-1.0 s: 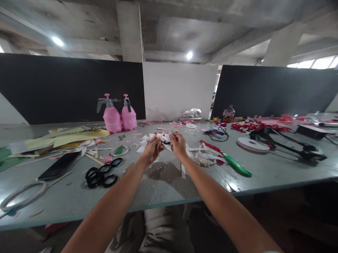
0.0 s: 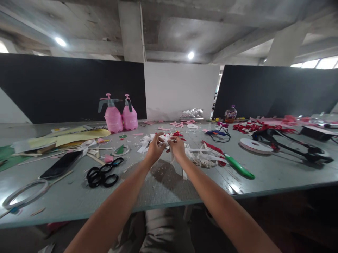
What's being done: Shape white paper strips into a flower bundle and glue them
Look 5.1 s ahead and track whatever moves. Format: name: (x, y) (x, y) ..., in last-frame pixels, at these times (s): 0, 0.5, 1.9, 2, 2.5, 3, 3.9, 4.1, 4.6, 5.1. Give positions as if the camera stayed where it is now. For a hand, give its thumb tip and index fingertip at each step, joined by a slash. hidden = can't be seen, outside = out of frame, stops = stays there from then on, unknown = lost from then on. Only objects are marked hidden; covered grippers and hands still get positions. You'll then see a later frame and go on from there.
left hand: (166, 145)/(165, 134) (166, 143)/(163, 136) (160, 138)/(158, 141) (162, 139)/(159, 142) (163, 141)/(161, 143) (162, 140)/(162, 144) (166, 143)/(164, 143) (166, 143)/(165, 144) (169, 147)/(165, 140) (162, 140)/(162, 143)
right hand: (168, 139)/(168, 139) (165, 145)/(164, 147) (165, 143)/(166, 146) (164, 144)/(166, 147) (164, 144)/(166, 146) (165, 143)/(166, 145) (166, 141)/(168, 145) (167, 141)/(169, 145) (168, 141)/(170, 141) (170, 139)/(169, 142)

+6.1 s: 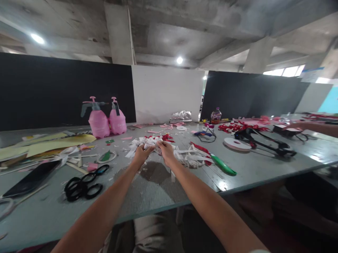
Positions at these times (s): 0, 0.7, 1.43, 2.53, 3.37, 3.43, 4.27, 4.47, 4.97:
white ribbon bow: (152, 145) (149, 145) (155, 139) (157, 146) (156, 149) stops
blue hot glue gun: (200, 134) (200, 134) (200, 132) (186, 120) (171, 137) (171, 137) (173, 136) stops
left hand: (155, 147)/(150, 152) (153, 146)/(151, 150) (157, 136)/(157, 139) (160, 143)/(161, 145) (157, 147)/(158, 149) stops
right hand: (158, 142)/(158, 146) (163, 137)/(163, 140) (201, 135)/(206, 133) (187, 125)/(191, 122) (174, 142)/(176, 135) (175, 141)/(176, 135) (176, 140)/(177, 134) stops

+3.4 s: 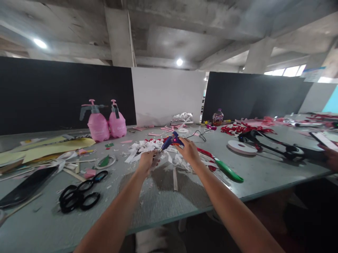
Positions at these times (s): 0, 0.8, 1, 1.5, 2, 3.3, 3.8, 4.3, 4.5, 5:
white ribbon bow: (157, 153) (157, 154) (157, 154) (158, 153) (157, 153) (146, 153) (148, 155) stops
blue hot glue gun: (172, 141) (174, 139) (174, 139) (176, 139) (183, 133) (193, 139) stops
black hair tie: (100, 176) (100, 176) (100, 176) (100, 176) (100, 176) (100, 176) (97, 169) (154, 152) (157, 153) (154, 154)
left hand: (158, 150)/(159, 153) (157, 151)/(158, 154) (158, 151)/(158, 154) (158, 151)/(158, 155) (157, 151)/(157, 153) (147, 150)/(150, 151) (148, 150)/(151, 155) unknown
right hand: (176, 145)/(177, 138) (178, 143)/(179, 137) (178, 143)/(179, 137) (179, 144)/(180, 138) (185, 139)/(189, 133) (135, 139)/(132, 139) (100, 175)/(98, 174) (152, 150)/(152, 147) (154, 149)/(155, 150) (152, 150)/(154, 150)

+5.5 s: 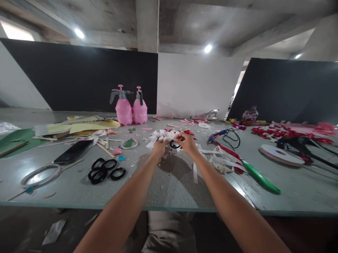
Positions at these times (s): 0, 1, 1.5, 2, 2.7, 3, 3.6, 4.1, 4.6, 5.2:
white ribbon bow: (166, 143) (173, 140) (175, 138) (171, 139) (173, 135) (171, 137) (171, 138) (177, 140) stops
black hair tie: (175, 144) (175, 145) (175, 146) (171, 141) (178, 138) (173, 144) (173, 146) (177, 147) stops
left hand: (170, 139)/(171, 142) (173, 142)/(173, 144) (172, 143)/(172, 145) (168, 138)/(167, 140) (168, 137)/(165, 135) (168, 138)/(163, 135) (169, 139)/(163, 134) (155, 132)/(156, 132) (160, 134)/(160, 137) (175, 140)/(177, 147)
right hand: (174, 138)/(175, 140) (176, 142)/(175, 134) (175, 142)/(176, 135) (170, 142)/(169, 139) (174, 138)/(172, 139) (174, 138)/(172, 140) (173, 140)/(172, 142) (181, 136)/(180, 137) (189, 133)/(187, 139) (185, 136)/(182, 129)

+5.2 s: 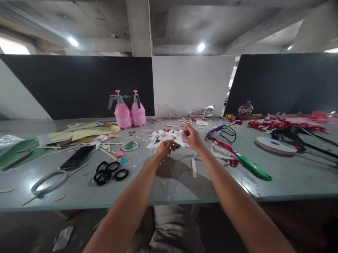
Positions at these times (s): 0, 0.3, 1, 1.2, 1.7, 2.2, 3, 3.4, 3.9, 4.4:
white ribbon strip: (170, 144) (170, 142) (163, 135) (162, 135) (163, 133) (166, 136) (170, 143) (169, 146) (170, 146) (171, 143)
left hand: (174, 139)/(176, 145) (172, 135)/(172, 141) (154, 130)/(156, 131) (150, 130)/(152, 131) (152, 129)/(153, 130) (167, 134)/(164, 133) (171, 140)/(172, 138) (169, 141)/(170, 140) (167, 140)/(168, 140) (174, 140)/(174, 139)
right hand: (183, 135)/(179, 128) (170, 139)/(171, 130) (172, 138)/(173, 139) (173, 141)/(174, 142) (184, 137)/(182, 133) (169, 140)/(172, 146) (174, 141)/(171, 143) stops

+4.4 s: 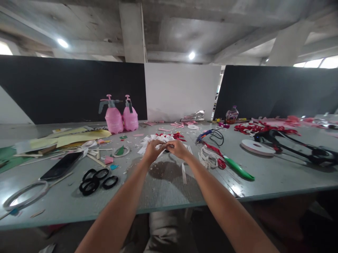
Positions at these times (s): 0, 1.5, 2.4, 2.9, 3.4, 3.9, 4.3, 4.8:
right hand: (166, 147)/(165, 149) (169, 142)/(166, 141) (165, 144)/(166, 144) (166, 144)/(165, 143) (167, 148)/(166, 149) (166, 148)/(165, 148) (166, 141)/(166, 148) (163, 144)/(166, 151)

